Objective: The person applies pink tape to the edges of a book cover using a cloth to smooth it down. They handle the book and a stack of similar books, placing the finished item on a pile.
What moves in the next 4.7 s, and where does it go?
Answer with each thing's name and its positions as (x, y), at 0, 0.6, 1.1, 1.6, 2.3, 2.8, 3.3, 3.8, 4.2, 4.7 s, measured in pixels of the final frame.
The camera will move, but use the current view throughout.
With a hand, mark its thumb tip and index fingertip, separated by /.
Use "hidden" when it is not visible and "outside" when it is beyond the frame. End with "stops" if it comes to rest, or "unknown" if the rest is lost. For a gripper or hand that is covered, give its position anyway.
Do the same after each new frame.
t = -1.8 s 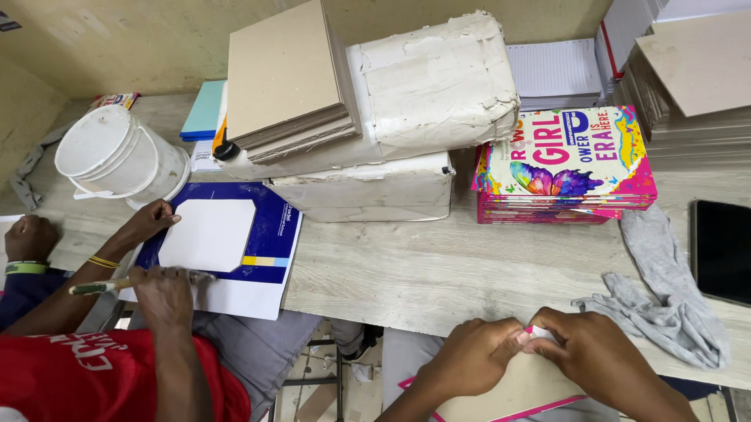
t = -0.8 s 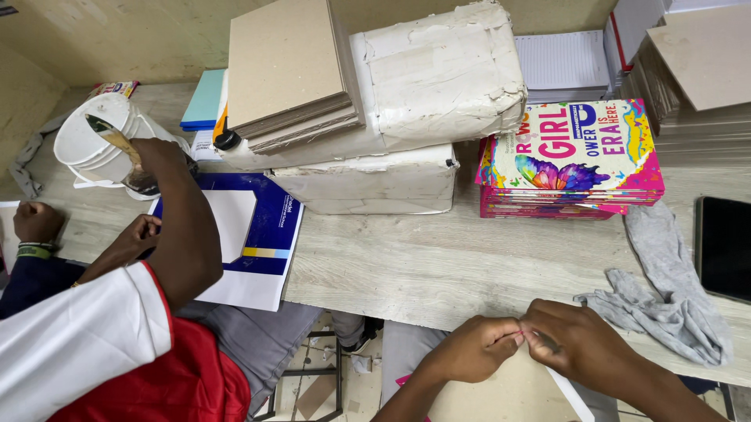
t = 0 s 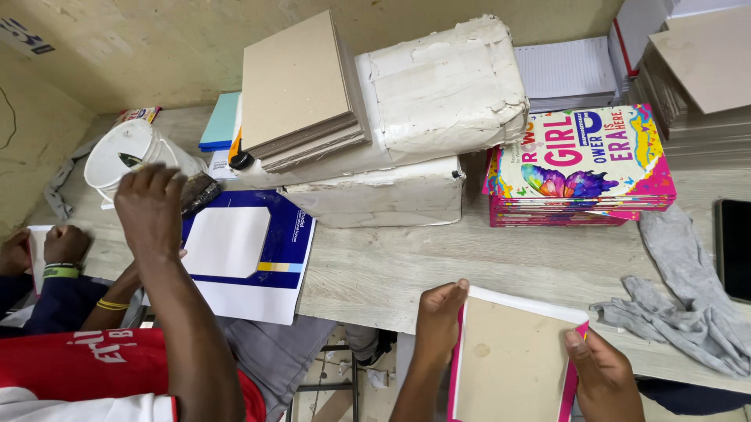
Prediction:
pink-edged cardboard book cover: (513, 366) (560, 404) (580, 407) (550, 391) (518, 393) (516, 316) (504, 329) (495, 331) (489, 331) (487, 332)
grey cloth: (684, 300) (684, 300) (684, 300) (684, 300) (684, 300) (684, 300) (684, 300) (659, 284) (644, 282) (621, 270)
left hand: (465, 281)/(447, 312) (533, 333)/(540, 343) (549, 339)/(544, 346) (451, 293)/(516, 325) (480, 338)/(480, 357) (481, 264)/(495, 248) (528, 300)/(538, 269) (507, 304)/(526, 292) (492, 307)/(506, 298) (485, 312)/(496, 310)
right hand: (571, 332)/(548, 326) (543, 354)/(549, 372) (548, 357)/(554, 369) (579, 330)/(587, 362) (574, 359)/(557, 354) (569, 269)/(555, 256) (536, 312)/(546, 289) (587, 302)/(573, 289) (579, 322)/(573, 328) (552, 297)/(553, 306)

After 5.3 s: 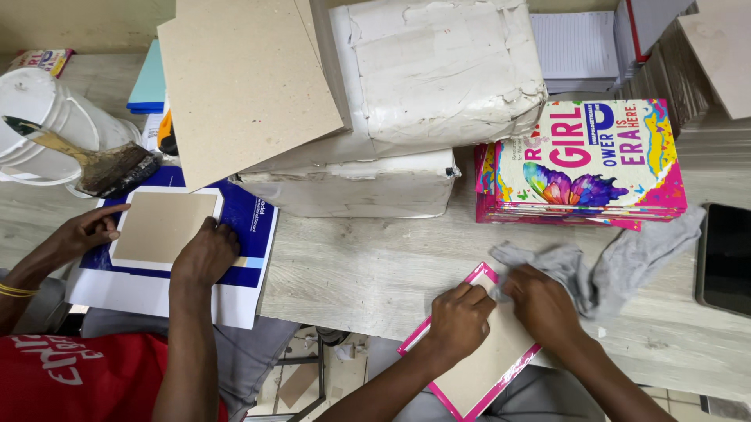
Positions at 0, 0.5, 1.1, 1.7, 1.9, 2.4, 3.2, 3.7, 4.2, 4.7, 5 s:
pink-edged cardboard book cover: (476, 342) (480, 345) (485, 339) (509, 296) (506, 290) (511, 330) (503, 312) (633, 241) (585, 166) (586, 165) (571, 160)
grey cloth: (598, 267) (670, 307) (690, 324) stops
left hand: (472, 314)/(487, 313) (428, 279)/(437, 265) (416, 341)/(427, 364) (417, 305)/(451, 290) (421, 282)/(445, 284) (429, 274)/(438, 301) (422, 334)/(434, 356) (516, 266)/(532, 270) (546, 215)/(487, 158) (541, 223)/(483, 162) (520, 214)/(482, 166)
right hand: (521, 293)/(514, 299) (631, 355)/(617, 334) (552, 304)/(542, 291) (562, 287)/(557, 291) (562, 285)/(558, 290) (589, 286)/(560, 292) (568, 359)/(568, 371) (727, 309)/(712, 259) (673, 192)/(680, 198) (598, 236)/(684, 188) (608, 229)/(663, 186)

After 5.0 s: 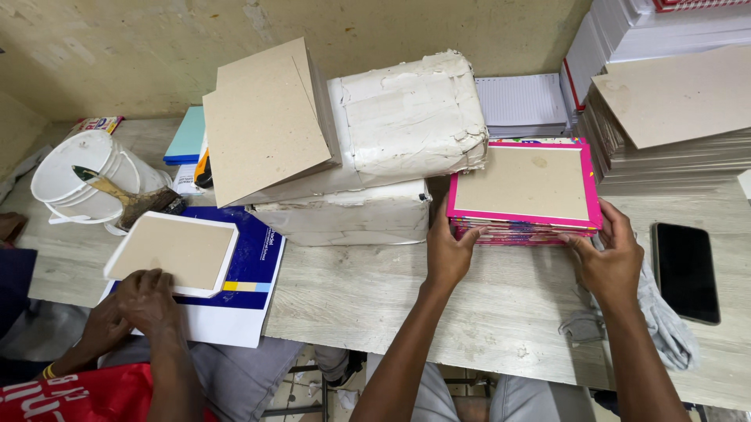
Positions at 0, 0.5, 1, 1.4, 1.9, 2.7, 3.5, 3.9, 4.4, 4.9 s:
pink-edged cardboard book cover: (173, 252) (173, 252) (173, 252) (173, 252) (173, 252) (339, 318) (475, 338) (483, 307) (465, 321) (476, 313)
grey cloth: (651, 314) (651, 314) (651, 314) (651, 314) (651, 314) (651, 314) (651, 314) (651, 314) (651, 314) (587, 273)
left hand: (485, 226)/(453, 190) (479, 222)/(452, 195) (481, 227)/(454, 198) (479, 219)/(455, 189) (423, 298)/(422, 279) (352, 348)/(347, 348) (445, 294)/(450, 286) (443, 272)/(437, 264) (498, 331)/(510, 304) (492, 332)/(505, 312)
right hand: (560, 237)/(599, 199) (570, 228)/(597, 194) (577, 230)/(598, 198) (596, 215)/(613, 192) (605, 255)/(610, 241) (593, 274)/(585, 271) (516, 316)/(506, 278) (526, 306)/(529, 279) (514, 344)/(519, 309) (536, 306)/(527, 301)

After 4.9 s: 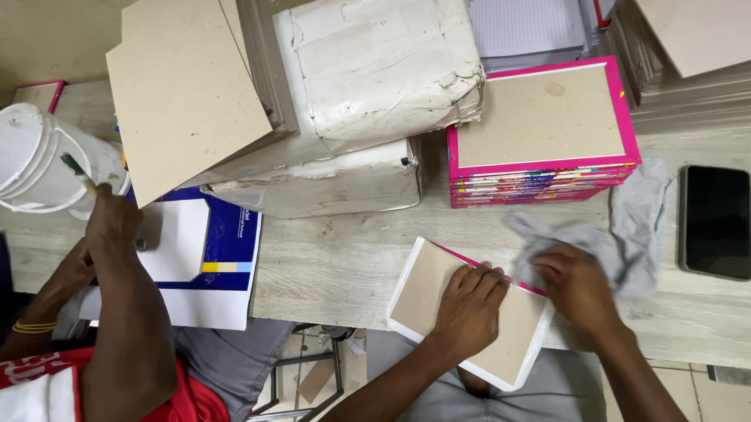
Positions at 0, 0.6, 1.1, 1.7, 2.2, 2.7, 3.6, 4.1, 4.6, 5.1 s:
pink-edged cardboard book cover: (472, 313) (463, 305) (466, 312) (464, 310) (452, 310) (454, 309) (446, 309) (452, 315) (450, 353) (472, 304)
grey cloth: (604, 240) (566, 221) (590, 236) (577, 230) (572, 229) (552, 226) (622, 268) (623, 255) stops
left hand: (494, 303)/(507, 281) (486, 302)/(494, 292) (495, 303)/(497, 287) (503, 309)/(473, 262) (478, 301)/(452, 255) (460, 283)/(448, 275) (430, 287)/(444, 282) (431, 344)/(429, 346) (429, 331)/(454, 300) (428, 263)/(432, 242)
right hand: (542, 267)/(532, 263) (519, 278)/(512, 284) (523, 285)/(524, 292) (520, 281)/(514, 287) (500, 276)/(486, 268) (466, 250)/(459, 254) (569, 329)/(564, 342) (532, 286)/(539, 268) (486, 330)/(451, 280) (513, 279)/(513, 251)

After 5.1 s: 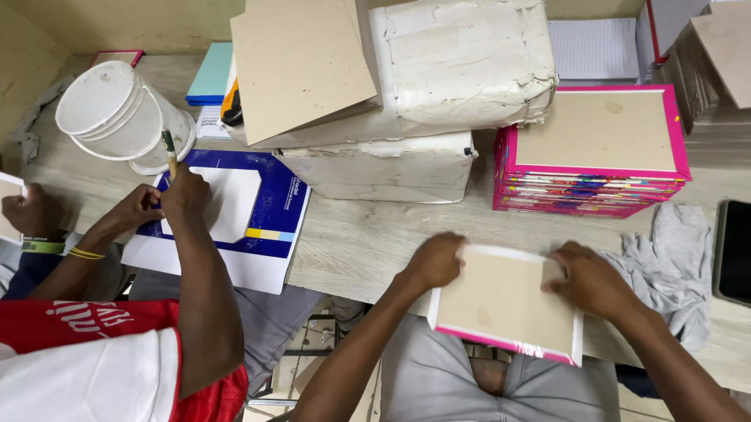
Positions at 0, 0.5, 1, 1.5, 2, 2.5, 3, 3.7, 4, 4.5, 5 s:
pink-edged cardboard book cover: (506, 302) (492, 307) (497, 315) (498, 312) (498, 316) (495, 317) (499, 319) (503, 315) (501, 317) (503, 321) (545, 325)
grey cloth: (669, 272) (669, 272) (645, 270) (649, 279) (653, 287) (633, 285) (590, 230) (615, 244) (678, 300) (709, 304) (709, 304)
left hand: (463, 262)/(468, 243) (508, 290)/(510, 253) (513, 310)/(523, 283) (514, 306)/(523, 267) (519, 305)/(522, 274) (523, 314)/(498, 256) (517, 305)/(489, 274) (509, 292)/(486, 262) (507, 290)/(490, 262) (467, 342)/(471, 358) (469, 296)/(466, 268)
right hand: (545, 289)/(547, 263) (546, 310)/(553, 284) (562, 311)/(564, 321) (575, 328)/(570, 334) (576, 330)/(573, 334) (579, 342)/(560, 319) (474, 242)/(475, 246) (519, 275)/(515, 281) (605, 349)/(595, 351) (555, 265)/(546, 261) (526, 268)/(535, 291)

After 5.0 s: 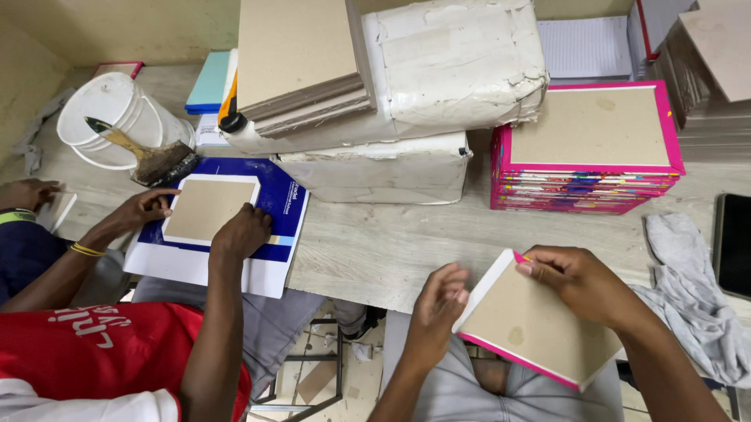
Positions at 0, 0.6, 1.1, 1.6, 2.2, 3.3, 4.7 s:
pink-edged cardboard book cover: (540, 321) (585, 362) (581, 351) (508, 337) (513, 314) (504, 326) (473, 329)
left hand: (463, 293)/(461, 266) (506, 301)/(509, 300) (511, 303)/(511, 306) (400, 273)/(472, 281) (476, 279)/(456, 308) (530, 302)/(510, 307) (453, 255)/(436, 265)
right hand: (520, 265)/(530, 288) (525, 307)/(527, 319) (522, 312)/(523, 321) (551, 288)/(559, 318) (591, 273)/(587, 229) (534, 296)/(526, 304) (557, 279)/(538, 268)

